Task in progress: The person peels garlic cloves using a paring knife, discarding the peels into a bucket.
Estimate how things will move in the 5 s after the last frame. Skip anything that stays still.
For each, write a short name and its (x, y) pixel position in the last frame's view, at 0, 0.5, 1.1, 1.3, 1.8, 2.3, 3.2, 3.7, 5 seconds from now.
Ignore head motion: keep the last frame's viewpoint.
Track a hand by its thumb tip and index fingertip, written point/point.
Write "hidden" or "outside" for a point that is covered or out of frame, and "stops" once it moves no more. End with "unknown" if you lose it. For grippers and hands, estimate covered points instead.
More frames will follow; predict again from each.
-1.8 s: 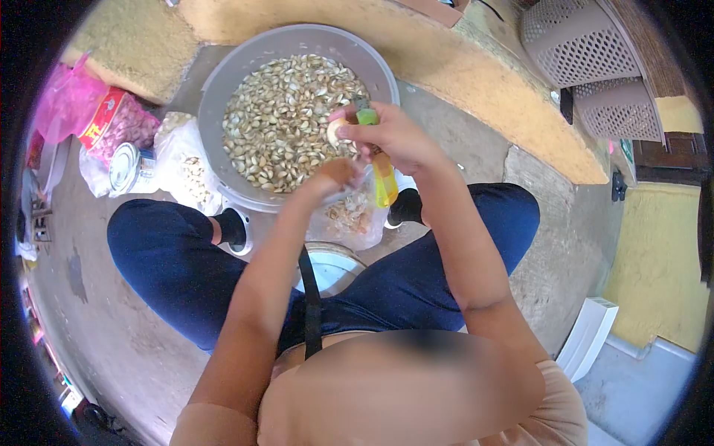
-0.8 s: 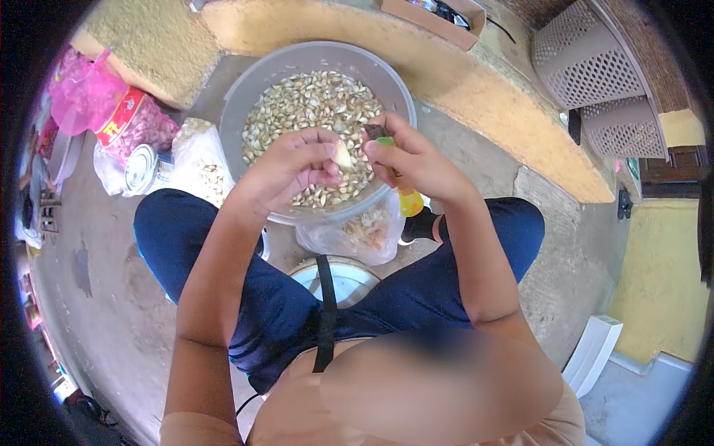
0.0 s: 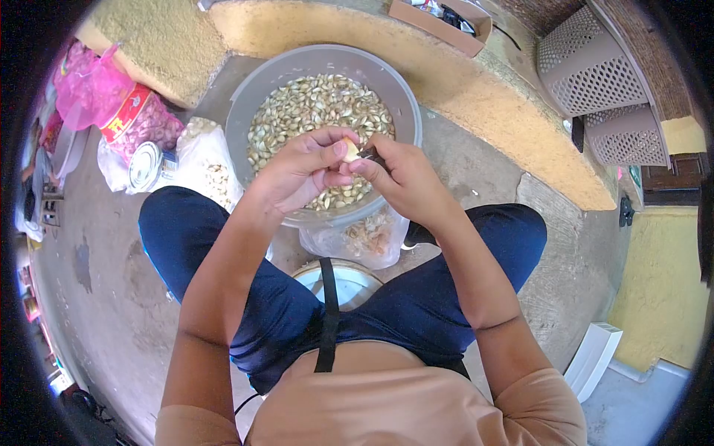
yellow-green utility knife: (385, 169) (384, 160) (375, 153) (403, 161) (406, 185) (406, 192) (408, 187) (399, 170) (412, 184)
garlic clove: (350, 152) (356, 147) (357, 141) (353, 152) (354, 178) (356, 177) (354, 164) (364, 152) (355, 143)
left hand: (339, 143)/(355, 139) (343, 143)/(355, 135) (340, 142)/(346, 134) (350, 143)/(359, 142) (355, 178)/(355, 188) (357, 175)/(356, 184) (349, 148)/(360, 158) (358, 148)/(364, 147) (336, 139)/(351, 134)
right hand: (351, 168)/(363, 160) (359, 159)/(373, 164) (354, 156)/(375, 155) (363, 162)/(382, 154) (357, 193)/(371, 182) (357, 193)/(376, 187) (360, 186)/(373, 175) (367, 167)/(381, 152) (383, 156)/(384, 150)

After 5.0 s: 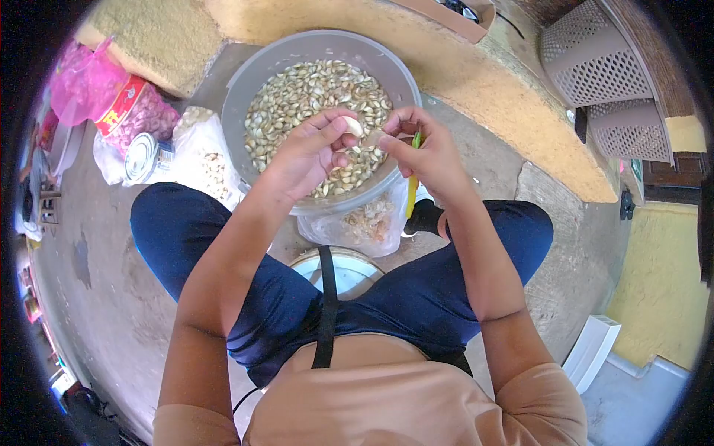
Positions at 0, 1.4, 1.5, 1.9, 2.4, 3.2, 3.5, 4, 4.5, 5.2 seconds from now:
yellow-green utility knife: (414, 169) (407, 156) (408, 156) (404, 151) (392, 155) (416, 203) (410, 203) (409, 202) hidden hidden
garlic clove: (354, 126) (359, 132) (361, 135) (366, 138) (368, 137) (311, 104) (235, 83) hidden hidden hidden
left hand: (334, 122)/(350, 117) (356, 136)/(364, 118) (357, 138)/(365, 120) (362, 144)/(368, 124) (362, 139)/(365, 128) (309, 106)/(305, 100) (232, 87)/(228, 82) (184, 120)/(179, 117) (172, 143)/(173, 137) (261, 132)/(262, 128)
right hand: (383, 139)/(385, 134) (380, 154)/(382, 139) (380, 155)/(382, 140) (380, 148)/(387, 135) (370, 151)/(378, 137) (384, 208)/(382, 203) (379, 209)/(378, 206) (379, 208)/(380, 201) (369, 205)/(371, 192) (407, 187)/(399, 168)

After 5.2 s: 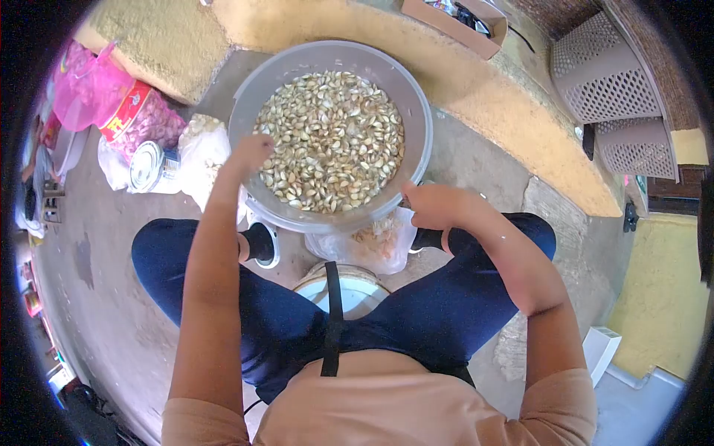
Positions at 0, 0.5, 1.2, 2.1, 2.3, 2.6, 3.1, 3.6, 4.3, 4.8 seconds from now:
yellow-green utility knife: hidden (433, 136) (425, 116) (378, 144) (374, 157) (384, 196) (391, 210) (395, 209) (380, 214) (385, 212)
handful of garlic cloves: hidden hidden hidden (344, 183) (334, 195) (315, 210) (328, 197) (338, 212) (345, 202) (336, 200)
garlic clove: hidden hidden hidden (356, 152) (350, 164) (345, 181) (356, 181) (362, 192) (362, 189) (356, 178)
left hand: (270, 150)/(271, 145) (326, 183)/(327, 182) (367, 200)/(364, 190) (350, 170)/(369, 154) (337, 184)/(360, 166) (319, 192)/(343, 172) (337, 178)/(351, 169) (358, 191)/(360, 193) (352, 182)/(359, 183) (350, 177)/(353, 163)
right hand: (418, 216)/(410, 196) (432, 145)/(419, 130) (427, 126)/(410, 108) (366, 155)/(369, 133) (357, 172)/(366, 147) (349, 186)/(361, 175) (363, 185)/(371, 190) (365, 192)/(376, 188) (364, 183)/(366, 185) (354, 189)/(362, 183)

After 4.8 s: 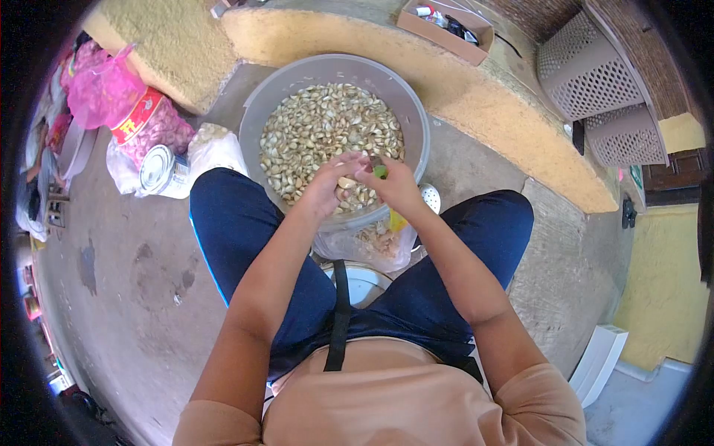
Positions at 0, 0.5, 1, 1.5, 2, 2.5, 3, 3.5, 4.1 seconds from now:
yellow-green utility knife: (389, 195) (396, 189) (394, 191) (389, 193) (394, 194) (409, 200) (403, 192) (387, 196) (398, 183)
handful of garlic cloves: (345, 187) (335, 178) (333, 172) (344, 176) (352, 185) (338, 179) (348, 183) (357, 186) (354, 171)
left hand: (357, 165)/(359, 155) (341, 160)/(345, 159) (332, 155)/(340, 158) (349, 159)/(354, 145) (362, 170)/(372, 153) (345, 164)/(349, 166) (360, 179)/(360, 179) (370, 171)/(369, 163) (372, 173)/(367, 171)
right hand: (361, 174)/(368, 171) (377, 170)/(378, 161) (372, 172)/(375, 165) (372, 168)/(369, 158) (377, 165)/(375, 163) (384, 198)/(387, 193) (377, 184)/(379, 180) (374, 167)/(375, 166) (374, 164)/(377, 164)

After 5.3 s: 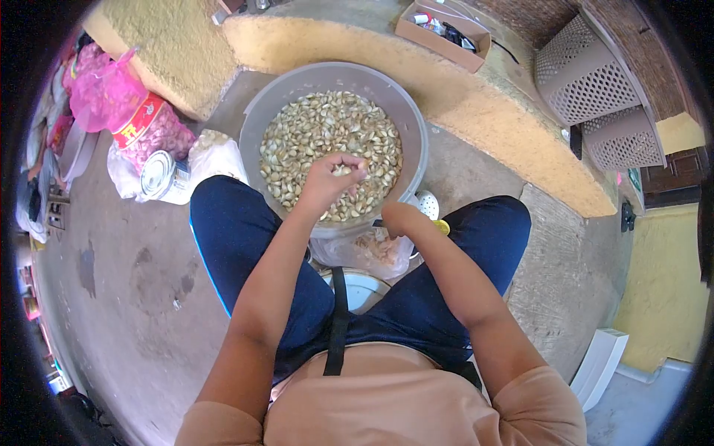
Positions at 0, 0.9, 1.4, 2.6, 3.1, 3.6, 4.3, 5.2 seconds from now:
yellow-green utility knife: (413, 225) (400, 200) (398, 194) (388, 181) (388, 179) (382, 189) (402, 189) (401, 198)
handful of garlic cloves: (340, 171) (337, 170) (345, 174) (347, 180) (350, 180) (345, 206) (347, 186) (351, 189)
garlic clove: (363, 165) (358, 161) (366, 165) (365, 173) (366, 177) (364, 184) (362, 166) (369, 172)
left hand: (364, 173)/(359, 167) (357, 167)/(355, 160) (365, 173)/(365, 165) (363, 182)/(358, 175) (366, 184)/(363, 180) (362, 183)/(362, 195) (352, 163)/(362, 165) (367, 176)/(365, 172)
right hand: (397, 236)/(393, 228) (375, 181)/(379, 178) (365, 170)/(376, 175) (363, 175)/(380, 182) (366, 177)/(384, 179) (366, 195)/(375, 187) (379, 167)/(380, 170) (381, 168)/(380, 171)

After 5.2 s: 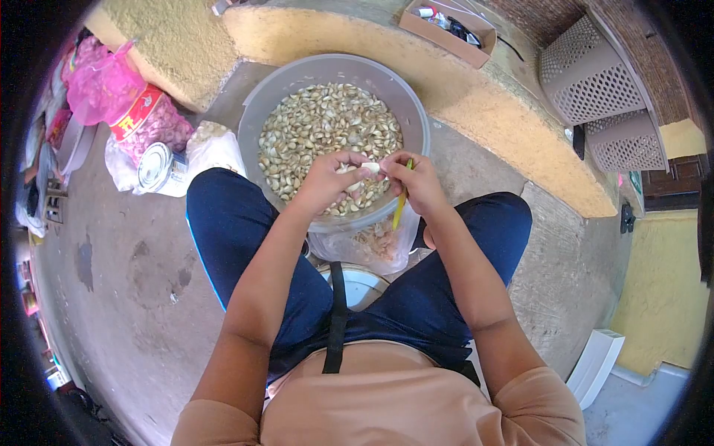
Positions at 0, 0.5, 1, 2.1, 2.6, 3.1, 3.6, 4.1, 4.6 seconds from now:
yellow-green utility knife: (403, 194) (401, 179) (411, 186) (401, 208) (395, 225) (308, 188) (344, 186) (372, 193) (393, 205)
handful of garlic cloves: (351, 184) (351, 183) (350, 183) (343, 175) (339, 188) (334, 202) (330, 216) (339, 209) (340, 199)
garlic clove: (370, 167) (367, 166) (364, 163) (359, 173) (305, 172) (250, 174) hidden hidden hidden
left hand: (369, 171)/(366, 167) (364, 164)/(363, 164) (362, 168)/(361, 163) (360, 177)/(356, 174) (342, 208)/(340, 202) (334, 258)/(337, 254) (340, 207)/(344, 206) (349, 180)/(357, 188) (349, 173)/(356, 172)
right hand: (383, 163)/(382, 166) (380, 166)/(385, 161) (391, 162)/(394, 166) (373, 174)/(369, 182) (362, 208)/(366, 211) (274, 175)/(282, 173) (327, 189)/(342, 176) (351, 201)/(358, 186) (364, 178)/(363, 175)

